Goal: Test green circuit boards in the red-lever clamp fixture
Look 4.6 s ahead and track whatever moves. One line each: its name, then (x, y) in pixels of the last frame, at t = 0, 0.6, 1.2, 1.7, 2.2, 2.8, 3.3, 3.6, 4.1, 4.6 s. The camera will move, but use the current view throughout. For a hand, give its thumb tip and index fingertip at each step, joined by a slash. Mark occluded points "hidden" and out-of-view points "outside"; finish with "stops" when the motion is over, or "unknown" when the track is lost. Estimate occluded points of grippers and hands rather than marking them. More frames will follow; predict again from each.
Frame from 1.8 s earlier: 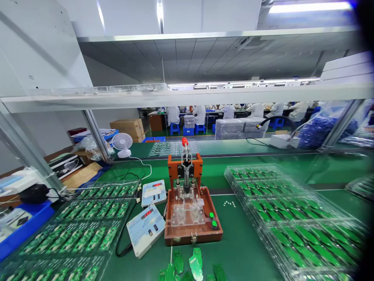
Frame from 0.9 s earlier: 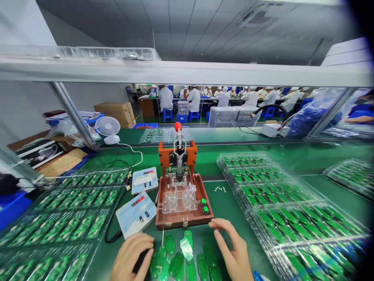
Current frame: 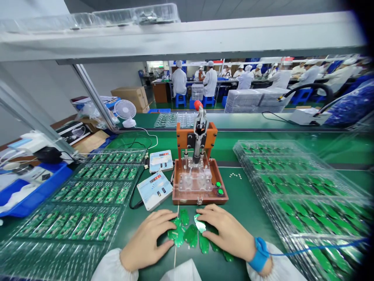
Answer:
red-handled clamp lever: (198, 105) (198, 105) (198, 105) (198, 105) (198, 105) (198, 105) (204, 122) (202, 151) stops
green oval circuit board: (174, 230) (158, 231) (188, 183) stops
green oval circuit board: (200, 224) (204, 225) (203, 182) (203, 182) (203, 185) stops
left hand: (170, 241)/(175, 232) (153, 237)/(160, 231) (187, 186)/(189, 181) (188, 187)/(189, 185) (187, 190)/(189, 183) (197, 219)/(205, 213) (199, 221)/(204, 216) (199, 221)/(205, 216) (192, 213)/(195, 215) (164, 191)/(166, 164)
right hand: (205, 234)/(196, 221) (207, 238)/(203, 222) (203, 186)/(200, 179) (203, 186)/(200, 182) (203, 187)/(200, 182) (215, 113)/(213, 105) (207, 112)/(194, 94) (205, 161)/(193, 147) (200, 168)/(196, 157) (202, 169)/(195, 158)

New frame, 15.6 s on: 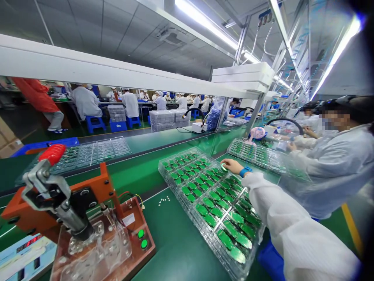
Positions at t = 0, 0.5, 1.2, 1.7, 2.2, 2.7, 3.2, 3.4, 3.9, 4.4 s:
green oval circuit board: outside outside outside outside outside outside (101, 274) stops
right hand: (219, 164)/(220, 163) (215, 161)/(217, 160) (183, 276)/outside outside outside outside (116, 264)/(109, 257) (116, 263)/(112, 257) (114, 271)/(111, 260) (110, 275)/(111, 262)

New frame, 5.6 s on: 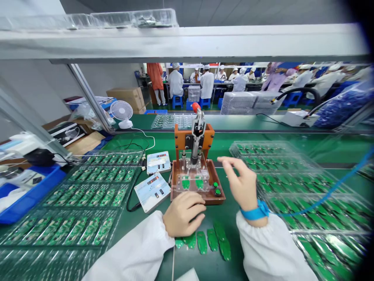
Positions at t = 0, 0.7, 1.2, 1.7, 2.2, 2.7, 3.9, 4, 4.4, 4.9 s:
red-handled clamp lever: (196, 107) (203, 105) (204, 148) (198, 150) stops
left hand: (202, 214)/(206, 211) (207, 226)/(209, 220) (207, 225)/(209, 220) (209, 225)/(210, 219) (208, 219)/(207, 219) (210, 221)/(208, 219) (158, 169)/(162, 164) (159, 170)/(162, 166) (156, 169)/(157, 179) (164, 190)/(163, 169)
right hand: (224, 162)/(218, 162) (206, 92)/(193, 84) (207, 156)/(196, 141) (202, 171)/(194, 159) stops

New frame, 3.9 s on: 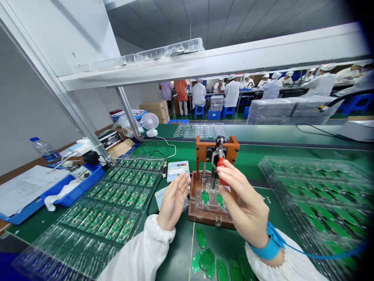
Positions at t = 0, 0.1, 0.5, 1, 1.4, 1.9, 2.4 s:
left hand: (178, 178)/(182, 174) (178, 179)/(182, 175) (176, 178)/(176, 189) (182, 201)/(182, 178) (180, 203)/(182, 176) (179, 205)/(179, 175) unknown

